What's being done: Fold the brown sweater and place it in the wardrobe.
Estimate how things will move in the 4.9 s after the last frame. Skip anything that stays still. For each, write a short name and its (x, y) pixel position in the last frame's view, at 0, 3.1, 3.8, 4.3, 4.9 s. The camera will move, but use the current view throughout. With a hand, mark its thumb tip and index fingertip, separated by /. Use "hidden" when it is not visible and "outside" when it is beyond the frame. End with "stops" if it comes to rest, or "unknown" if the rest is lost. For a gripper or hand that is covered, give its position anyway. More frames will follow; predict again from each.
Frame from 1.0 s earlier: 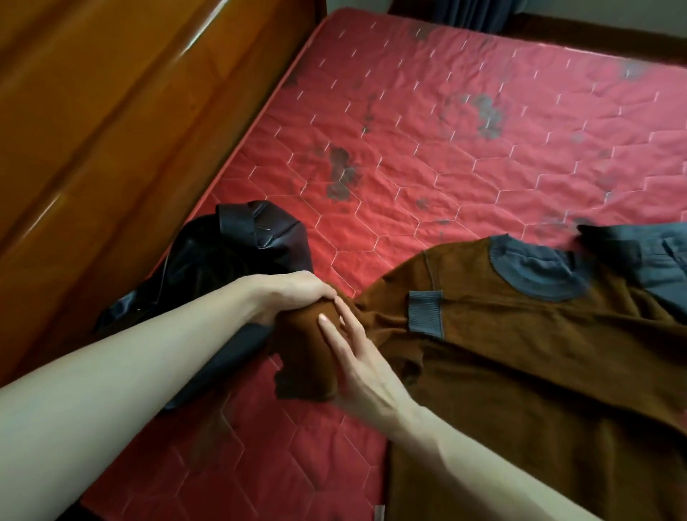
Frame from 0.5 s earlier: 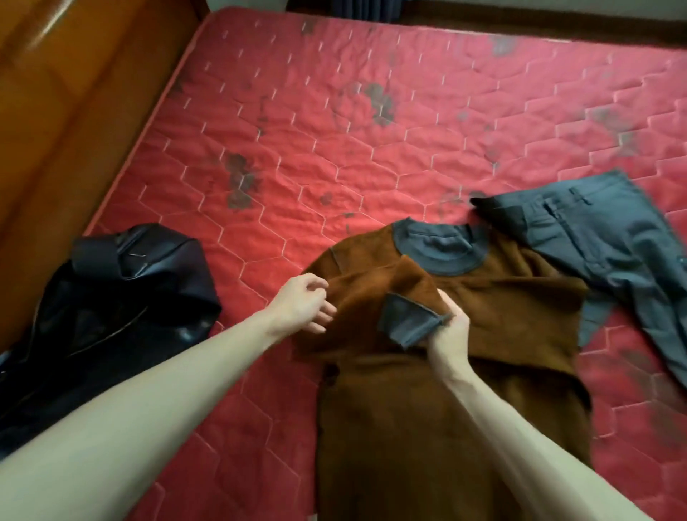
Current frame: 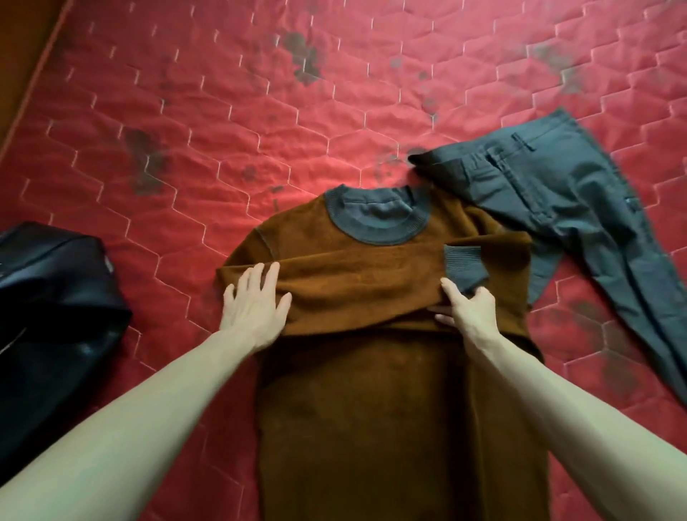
brown sweater: (392, 349) (397, 407) (401, 379) (405, 359) (398, 334)
left hand: (288, 292)/(275, 264) outside unknown
right hand: (448, 278)/(453, 283) outside unknown

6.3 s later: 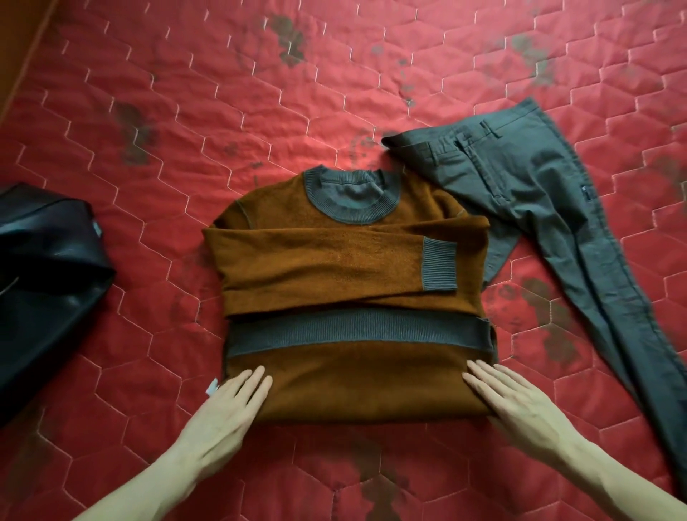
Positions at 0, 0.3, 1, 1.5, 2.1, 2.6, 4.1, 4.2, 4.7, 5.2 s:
brown sweater: (354, 301) (353, 321) (351, 276) (347, 275) (348, 276) (351, 278) (352, 284) (346, 284) (353, 286) (317, 288)
left hand: (233, 418)/(263, 389) (222, 425)/(242, 417) (218, 252)/(217, 257) (229, 255)/(215, 241) (257, 282)/(247, 250) (266, 225)/(261, 206) (328, 262)/(323, 228) (320, 260)/(317, 231) (311, 262)/(310, 236) (385, 284)/(373, 250)
right hand: (492, 413)/(469, 380) (512, 417)/(496, 395) (490, 236)/(498, 240) (472, 240)/(489, 230) (450, 273)/(478, 245) (419, 223)/(423, 204) (391, 240)/(397, 214) (366, 257)/(364, 228) (444, 259)/(468, 236) (451, 277)/(454, 274)

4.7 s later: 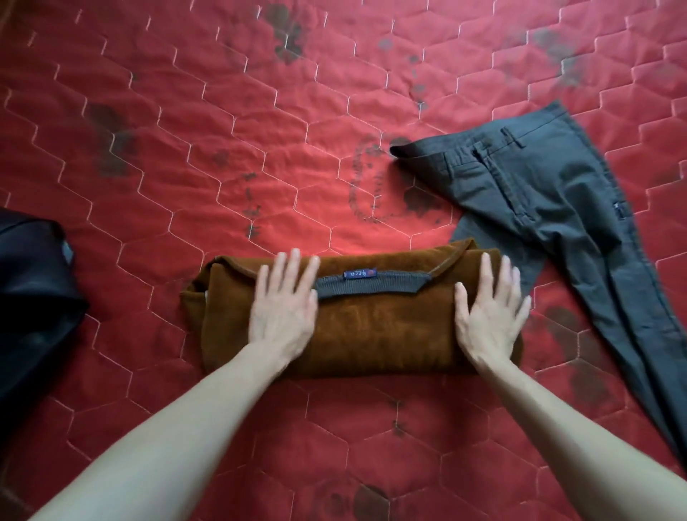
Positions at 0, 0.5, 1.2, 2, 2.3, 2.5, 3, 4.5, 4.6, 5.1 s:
brown sweater: (360, 318) (319, 320) (278, 310) (277, 312) (257, 319) (277, 295) (271, 316) hidden hidden hidden
left hand: (312, 292)/(311, 259) (396, 317)/(382, 277) (369, 274)/(381, 291) (210, 289)/(209, 288) (174, 277)/(168, 276) (269, 312)/(268, 278) (248, 298)/(186, 268) unknown
right hand: (462, 287)/(489, 261) (471, 310)/(473, 304) (370, 306)/(363, 279) (209, 349)/(209, 308) (296, 307)/(310, 268) (281, 306)/(304, 268) (302, 295)/(341, 270) unknown

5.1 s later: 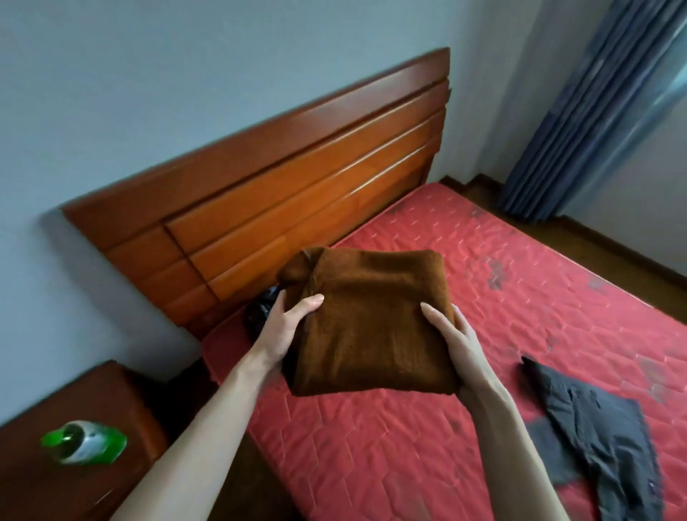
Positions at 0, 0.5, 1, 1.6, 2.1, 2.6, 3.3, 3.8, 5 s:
brown sweater: (370, 320) (168, 332) outside outside outside outside outside outside outside
left hand: (326, 300)/(327, 288) (52, 343)/(60, 326) outside outside unknown
right hand: (422, 307)/(420, 303) (179, 297)/(196, 290) outside outside outside unknown

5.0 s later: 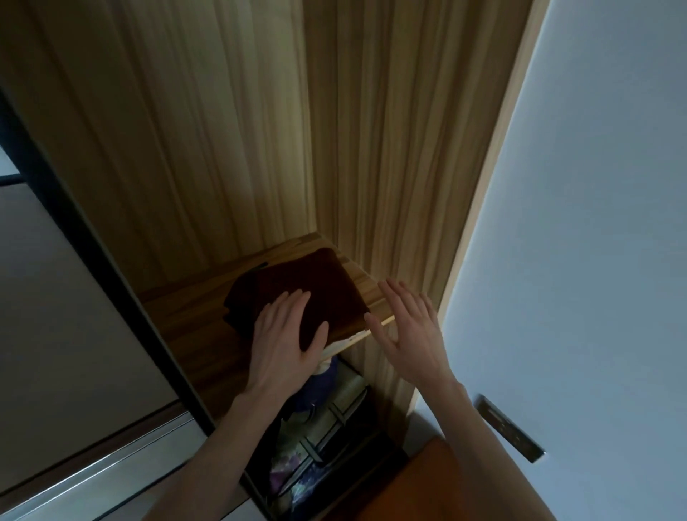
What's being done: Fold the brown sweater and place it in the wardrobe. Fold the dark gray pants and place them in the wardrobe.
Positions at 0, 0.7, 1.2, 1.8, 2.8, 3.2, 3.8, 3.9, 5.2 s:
left hand: (322, 322)/(306, 293) (351, 418)/(355, 358) outside unknown
right hand: (370, 313)/(382, 281) (427, 461)/(484, 417) unknown

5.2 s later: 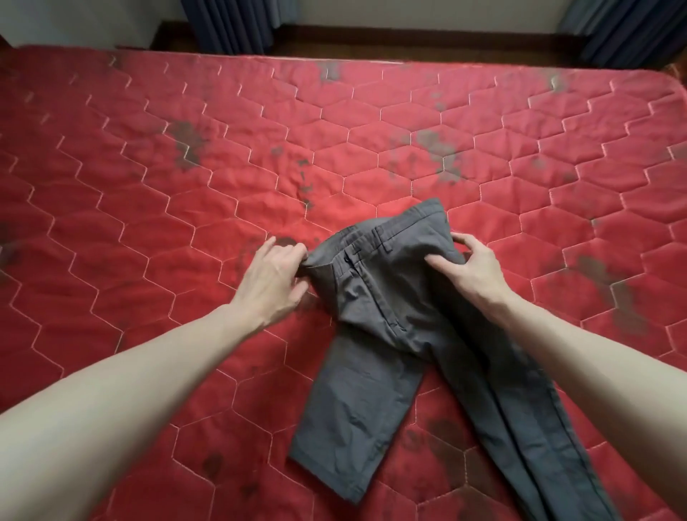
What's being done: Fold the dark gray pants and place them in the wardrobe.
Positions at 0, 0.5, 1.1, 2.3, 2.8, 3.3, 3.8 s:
dark gray pants: (424, 328) (508, 329) hidden hidden hidden hidden hidden
left hand: (300, 281)/(299, 269) (278, 131)/(323, 63) unknown
right hand: (425, 258)/(442, 235) (538, 221)/(498, 229) unknown

